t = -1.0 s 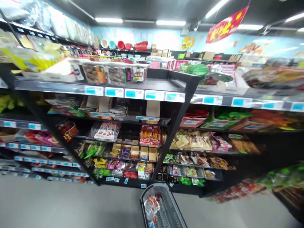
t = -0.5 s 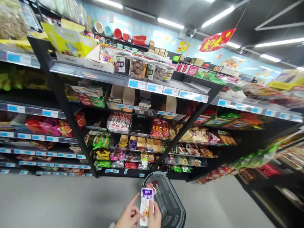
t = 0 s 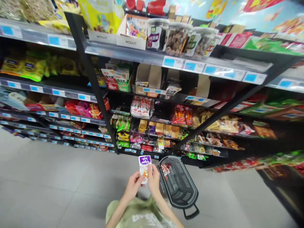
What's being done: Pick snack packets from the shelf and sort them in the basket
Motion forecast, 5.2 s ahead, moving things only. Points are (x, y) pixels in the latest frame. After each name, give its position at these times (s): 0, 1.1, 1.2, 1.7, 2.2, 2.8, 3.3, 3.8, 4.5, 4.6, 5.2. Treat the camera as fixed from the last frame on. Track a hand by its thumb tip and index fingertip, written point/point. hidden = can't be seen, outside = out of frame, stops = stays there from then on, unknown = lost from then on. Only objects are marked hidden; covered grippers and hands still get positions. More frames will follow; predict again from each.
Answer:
white and purple snack packet: (145, 169) (151, 177) (151, 177) (149, 177) (148, 180) (156, 175) (147, 168) (148, 172) (144, 174) (142, 172) (142, 168)
left hand: (144, 176)/(146, 177) (149, 172)/(150, 175) stops
right hand: (149, 166)/(146, 170) (156, 175)/(154, 184) (155, 175)/(153, 184) (153, 174)/(152, 183) (153, 178)/(152, 187) (160, 173)/(156, 174) (158, 167)/(158, 167) (159, 167)/(158, 166) (155, 167)/(153, 164) (153, 166)/(151, 164) (152, 161)/(150, 159)

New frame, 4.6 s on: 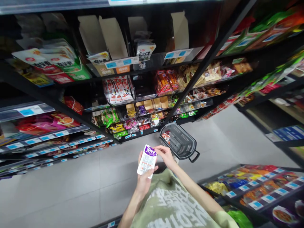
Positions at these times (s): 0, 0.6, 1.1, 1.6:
white and purple snack packet: (147, 161) (146, 160) (148, 154) (153, 139)
left hand: (153, 169)/(141, 153) (143, 162)/(148, 154) (146, 161)/(145, 155) (152, 145)/(149, 142)
right hand: (155, 150)/(153, 149) (152, 149)/(150, 147) (150, 144)/(147, 143) (155, 131)/(154, 131)

